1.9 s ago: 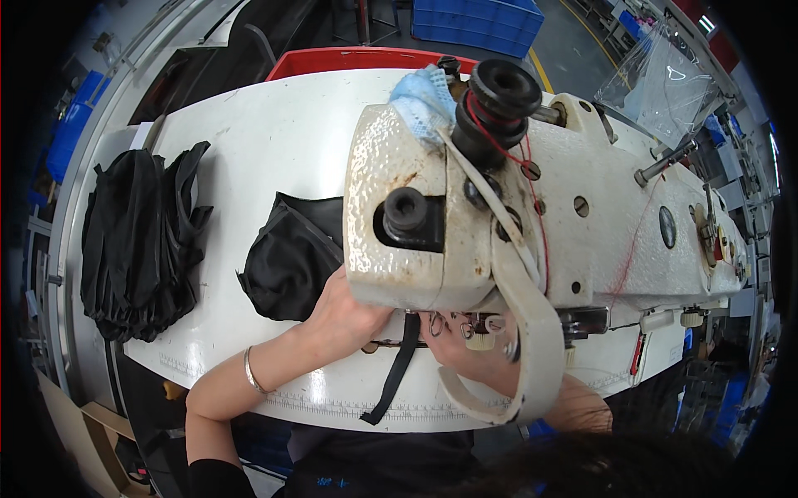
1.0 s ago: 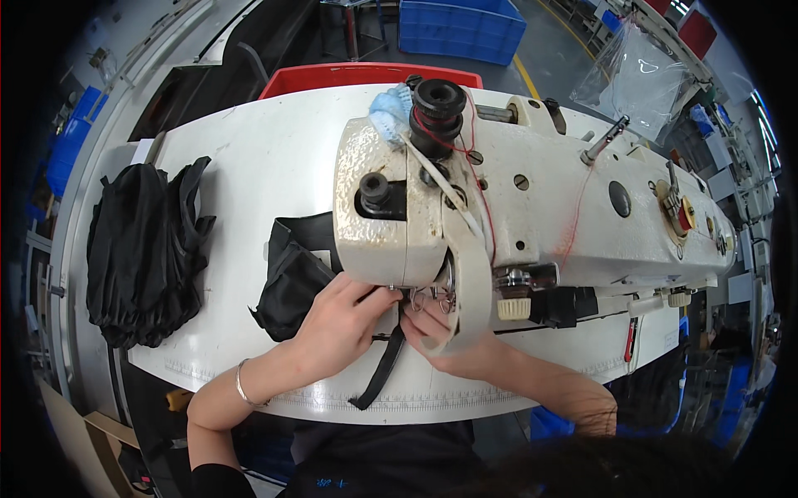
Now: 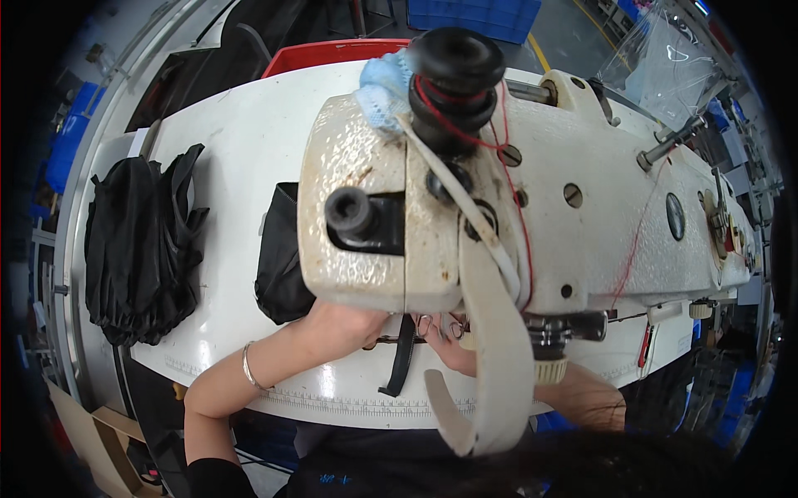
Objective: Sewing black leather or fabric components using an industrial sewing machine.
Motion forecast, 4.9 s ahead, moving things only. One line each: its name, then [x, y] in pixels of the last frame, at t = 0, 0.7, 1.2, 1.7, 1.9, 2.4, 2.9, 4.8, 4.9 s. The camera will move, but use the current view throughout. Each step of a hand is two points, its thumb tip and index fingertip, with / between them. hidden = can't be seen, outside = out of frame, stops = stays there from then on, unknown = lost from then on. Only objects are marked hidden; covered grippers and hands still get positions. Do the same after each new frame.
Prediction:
black fabric pouch panel: [282, 255] [344, 326] [322, 315] [345, 332] [344, 332] [331, 326] hidden [301, 301] [303, 298]
black zipper tape: [404, 349] [409, 345] [408, 334] [412, 337] [411, 337] [409, 322] hidden hidden hidden
left hand: [375, 317]/[387, 303] [367, 419]/[384, 412] [343, 396]/[359, 389] [387, 415]/[399, 395] [387, 413]/[401, 394] [386, 366]/[400, 346] [370, 322]/[386, 306] [375, 335]/[398, 319] [377, 337]/[401, 321]
right hand: [423, 341]/[410, 315] [428, 409]/[417, 396] [434, 415]/[422, 399] [436, 417]/[427, 401] [439, 418]/[428, 400] [438, 381]/[426, 361] [443, 343]/[434, 319] [439, 327]/[430, 316] [438, 328]/[424, 317]

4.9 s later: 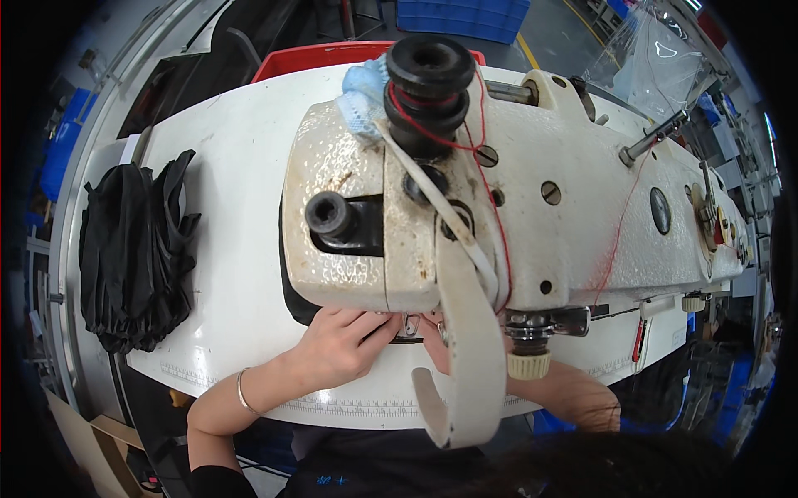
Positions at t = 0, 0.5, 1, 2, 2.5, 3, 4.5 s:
black fabric pouch panel: [297, 301] [302, 200] [299, 207] [584, 393] hidden hidden hidden
black fabric pouch panel: hidden hidden hidden hidden [130, 231] [130, 231] [265, 342]
left hand: [371, 339]/[394, 322] [376, 295]/[376, 285] [357, 307]/[361, 292] [406, 394]/[426, 382] [335, 377]/[336, 373] [124, 310]/[106, 292] [265, 338]/[261, 317]
right hand: [431, 330]/[417, 319] [438, 317]/[426, 302] [431, 307]/[424, 294] [575, 412]/[592, 394] [584, 405]/[588, 402] [199, 337]/[180, 327] [328, 418]/[292, 406]

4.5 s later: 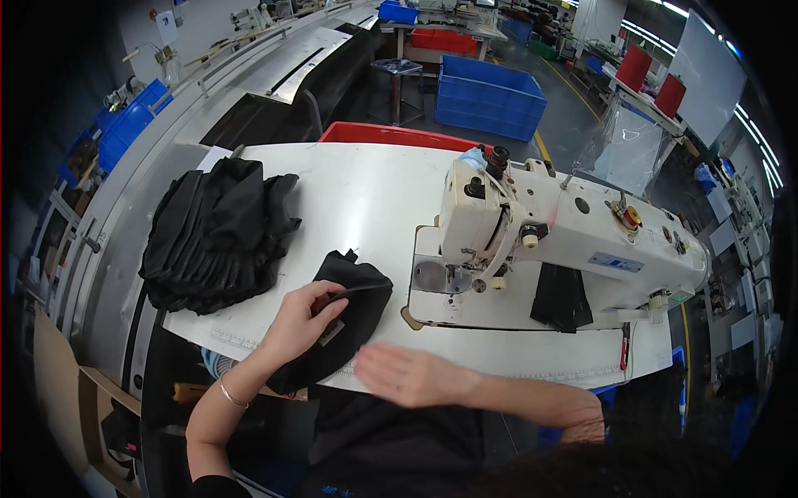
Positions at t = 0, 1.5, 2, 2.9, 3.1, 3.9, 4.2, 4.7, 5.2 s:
black fabric pouch panel: [339, 317] [397, 300] [415, 282] stops
black zipper tape: hidden hidden hidden [590, 347] [570, 378] [453, 386] [453, 389] [439, 396] [439, 395]
left hand: [347, 308]/[347, 293] [453, 260]/[456, 247] [403, 273]/[406, 272] [546, 261]/[548, 251] [559, 294]/[554, 291] [442, 389]/[452, 373] [436, 390]/[444, 380] [235, 345]/[240, 336] [426, 396]/[438, 383]
right hand: [381, 383]/[357, 363] [435, 356]/[427, 335] [563, 257]/[569, 239] [596, 338]/[583, 334] [572, 392]/[562, 389] [458, 392]/[464, 372] [459, 396]/[465, 384] [593, 405]/[586, 407] [444, 405]/[438, 397]

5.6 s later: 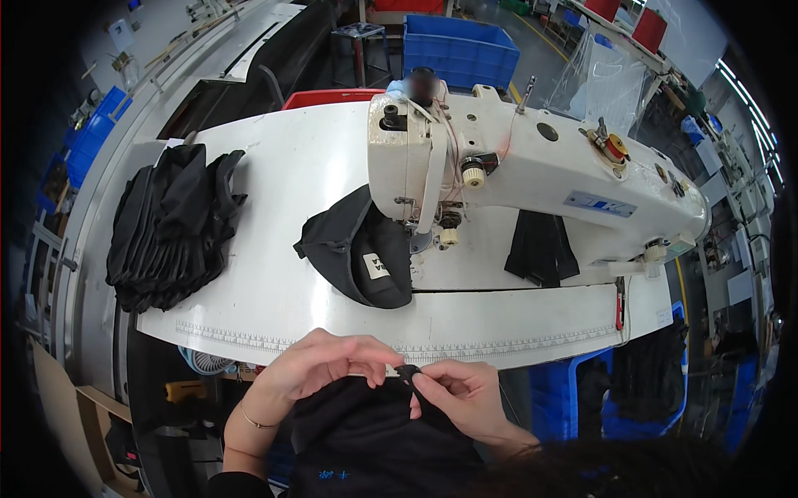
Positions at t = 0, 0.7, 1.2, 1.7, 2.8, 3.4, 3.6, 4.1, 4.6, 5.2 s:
black fabric pouch panel: [357, 249] [357, 249] [357, 249] [357, 249] [316, 213] [314, 206] [315, 209] [314, 210] [316, 209] [314, 220]
black zipper tape: [408, 375] [404, 377] [409, 374] [412, 383] [418, 325] [406, 333] stops
left hand: [370, 354]/[400, 357] [396, 380]/[399, 374] [393, 369]/[402, 365] [402, 345]/[409, 322] [389, 288]/[398, 270] [369, 290]/[393, 262] [368, 294]/[393, 267] [368, 294]/[391, 268] [367, 295]/[393, 271] [380, 296]/[398, 277]
right hand: [417, 384]/[406, 385] [405, 390]/[400, 387] [409, 385]/[406, 379] [430, 392]/[414, 377] [439, 301]/[429, 276] [416, 319]/[397, 298] [413, 315]/[405, 303] [411, 332]/[397, 303] [425, 304]/[419, 292] [423, 308]/[415, 291]

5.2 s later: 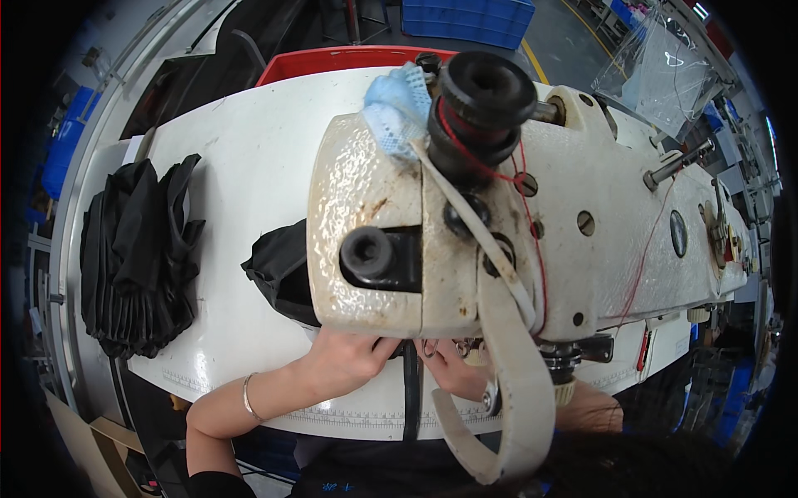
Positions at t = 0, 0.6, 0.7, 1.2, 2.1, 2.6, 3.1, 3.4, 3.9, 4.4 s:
black fabric pouch panel: [282, 269] [291, 246] [291, 246] [293, 261] [312, 321] [280, 302] [286, 330] [280, 309] [323, 321] [343, 350]
left hand: [377, 345]/[399, 324] [373, 325]/[393, 306] [371, 327]/[390, 307] [381, 348]/[401, 321] [374, 357]/[392, 338] [372, 356]/[392, 334] [386, 372]/[399, 351] [385, 348]/[403, 330] [363, 416]/[364, 407] [366, 434]/[370, 427]
right hand: [429, 353]/[420, 335] [426, 329]/[421, 319] [428, 330]/[423, 322] [459, 322]/[447, 308] [437, 346]/[428, 337] [434, 375]/[429, 363] [435, 379]/[436, 374] [439, 363]/[421, 353] [418, 443]/[399, 424] [403, 471]/[406, 415]

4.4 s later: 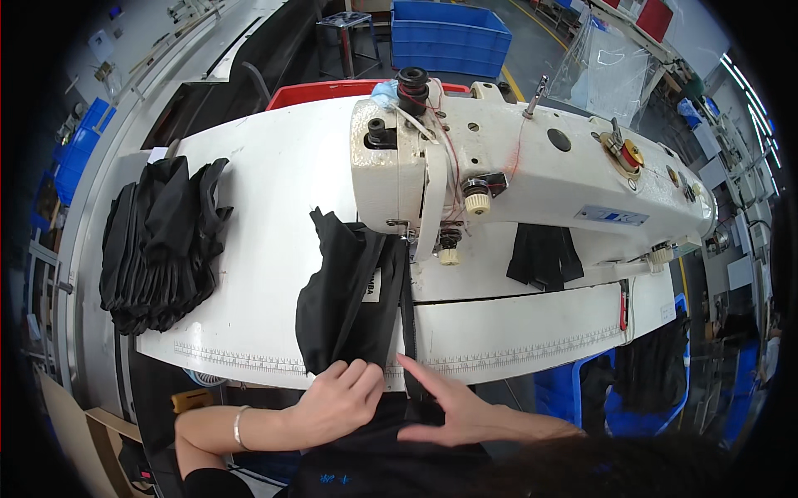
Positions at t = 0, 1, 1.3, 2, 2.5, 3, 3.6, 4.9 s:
black fabric pouch panel: [349, 296] [345, 281] [356, 301] [356, 305] [357, 302] [324, 276] hidden [322, 210]
black zipper tape: [410, 342] [409, 337] [408, 340] [408, 340] [409, 330] [410, 323] [407, 329] [429, 333]
left hand: [367, 389]/[370, 380] [349, 348]/[369, 330] [380, 394]/[397, 374] [384, 390]/[397, 370] [385, 380]/[399, 360] [382, 308]/[398, 290] [371, 312]/[392, 297] [368, 293]/[394, 269]
right hand: [401, 419]/[402, 354] [430, 406]/[421, 385] [427, 407]/[419, 388] [425, 413]/[416, 391] [426, 409]/[416, 384] [423, 324]/[413, 313] [420, 334]/[422, 311] [437, 296]/[413, 285]

